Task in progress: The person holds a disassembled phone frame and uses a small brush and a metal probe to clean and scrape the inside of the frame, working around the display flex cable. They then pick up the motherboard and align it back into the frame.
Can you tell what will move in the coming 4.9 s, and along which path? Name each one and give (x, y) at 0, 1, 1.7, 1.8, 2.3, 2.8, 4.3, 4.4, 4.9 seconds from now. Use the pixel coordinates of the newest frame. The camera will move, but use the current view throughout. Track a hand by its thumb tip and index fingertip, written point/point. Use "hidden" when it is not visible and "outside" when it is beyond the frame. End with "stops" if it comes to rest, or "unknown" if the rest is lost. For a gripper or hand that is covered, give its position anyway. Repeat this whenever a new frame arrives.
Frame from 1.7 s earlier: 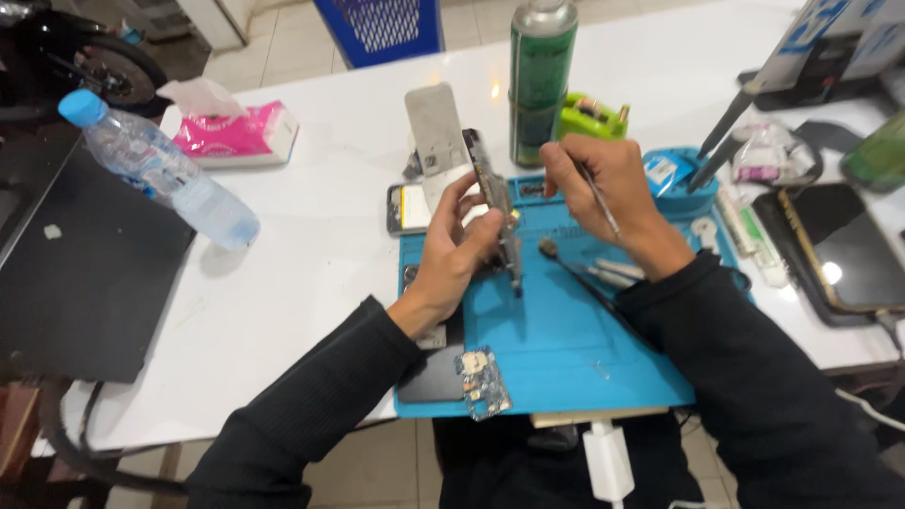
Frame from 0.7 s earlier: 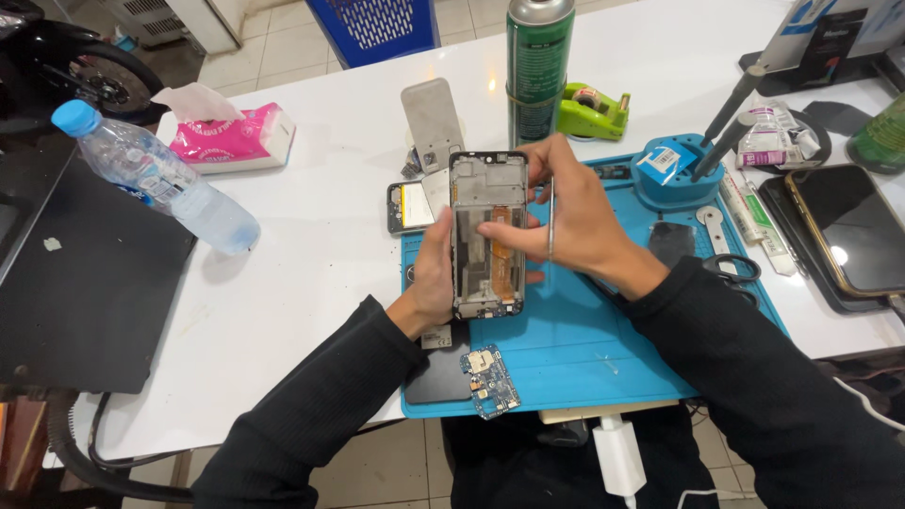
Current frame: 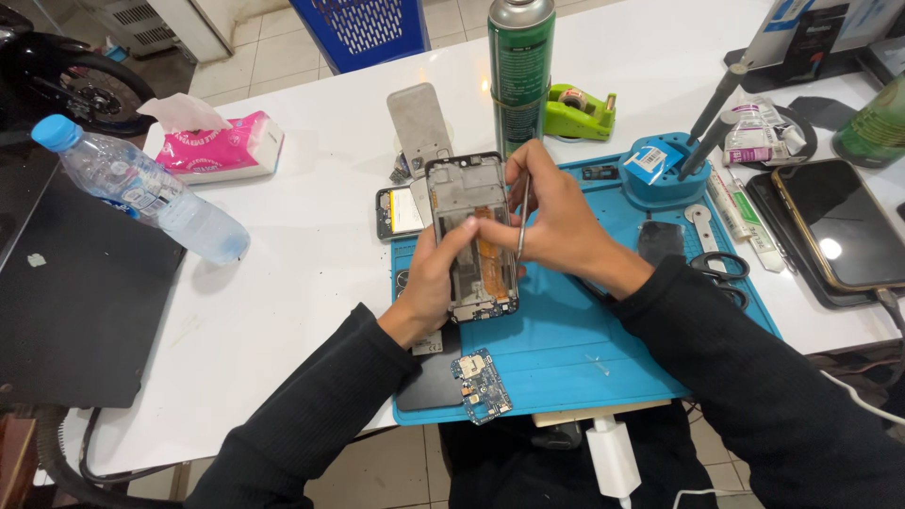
phone frame with orange flex cable: (474, 236) (396, 188) (403, 190) (403, 191) (432, 206) (468, 239) (445, 241) (438, 243) (451, 244)
thin metal probe: (525, 215) (535, 247) (513, 236) stops
phone motherboard: (481, 386) (481, 386) (478, 380) (479, 380) (507, 212) (523, 185) (517, 229) stops
left hand: (470, 222)/(502, 216) (370, 188)/(424, 151) (378, 188)/(430, 156) (378, 189)/(432, 158) (413, 194)/(456, 170) (467, 229)/(487, 204) (402, 199)/(478, 197) (399, 200)/(475, 195) (428, 216)/(476, 179)
right hand: (475, 225)/(510, 182) (555, 220)/(547, 208) (490, 427)/(446, 350) (491, 421)/(449, 355) (502, 245)/(479, 204) (510, 215)/(505, 163) (503, 258)/(468, 188) stops

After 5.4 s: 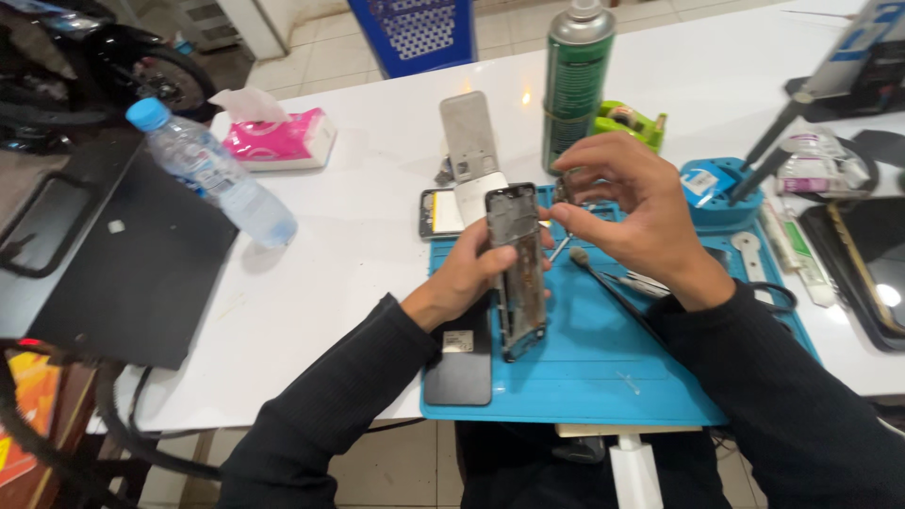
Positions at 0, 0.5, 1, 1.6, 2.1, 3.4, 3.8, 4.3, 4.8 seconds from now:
phone frame with orange flex cable: (518, 270) (518, 289) (518, 285) (508, 264) (506, 264) (545, 259) (535, 271) (509, 276) (466, 240)
phone motherboard: (563, 191) (578, 172) (577, 168) (558, 240) (561, 239) (534, 228) (598, 203) (609, 186) (565, 193)
left hand: (511, 251)/(541, 215) (510, 275)/(547, 208) (510, 279)/(546, 208) (496, 259)/(524, 205) (498, 266)/(523, 197) (539, 311)/(538, 198) (506, 300)/(537, 202) (471, 263)/(540, 214) (435, 206)/(503, 177)
right hand: (559, 213)/(561, 164) (574, 194)/(576, 148) (572, 192)/(579, 145) (563, 269)/(531, 207) (559, 269)/(532, 203) (527, 265)/(549, 194) (582, 208)/(595, 158) (658, 143)/(587, 165) (548, 214)/(573, 160)

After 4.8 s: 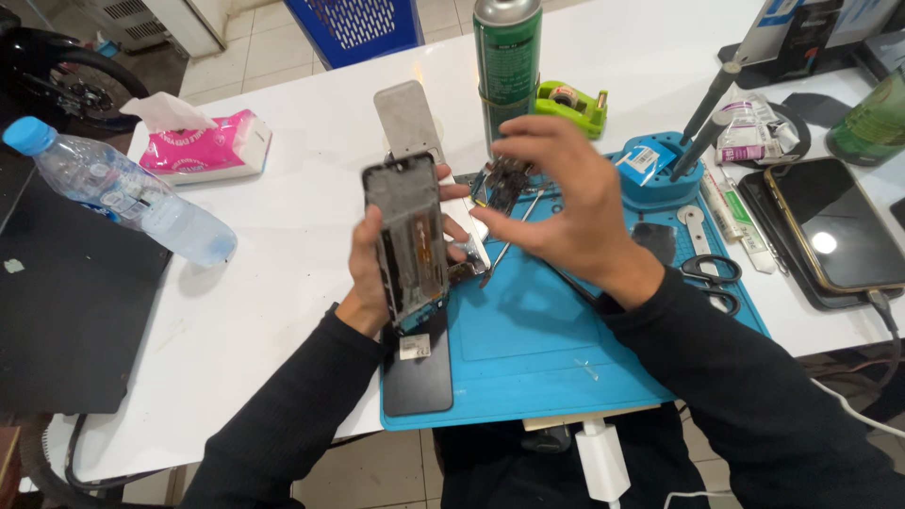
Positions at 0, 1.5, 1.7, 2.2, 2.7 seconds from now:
phone frame with orange flex cable: (407, 240) (319, 195) (327, 192) (439, 247) (455, 265)
phone motherboard: (501, 184) (549, 121) (551, 120) (515, 152) (474, 181)
left hand: (366, 209)/(441, 170) (246, 157)/(329, 119) (253, 150)/(313, 96) (376, 192)/(448, 161) (436, 217)/(469, 187)
right hand: (486, 206)/(504, 148) (560, 123)/(560, 95) (564, 123)/(561, 97) (537, 152)/(539, 124) (499, 185)/(489, 157)

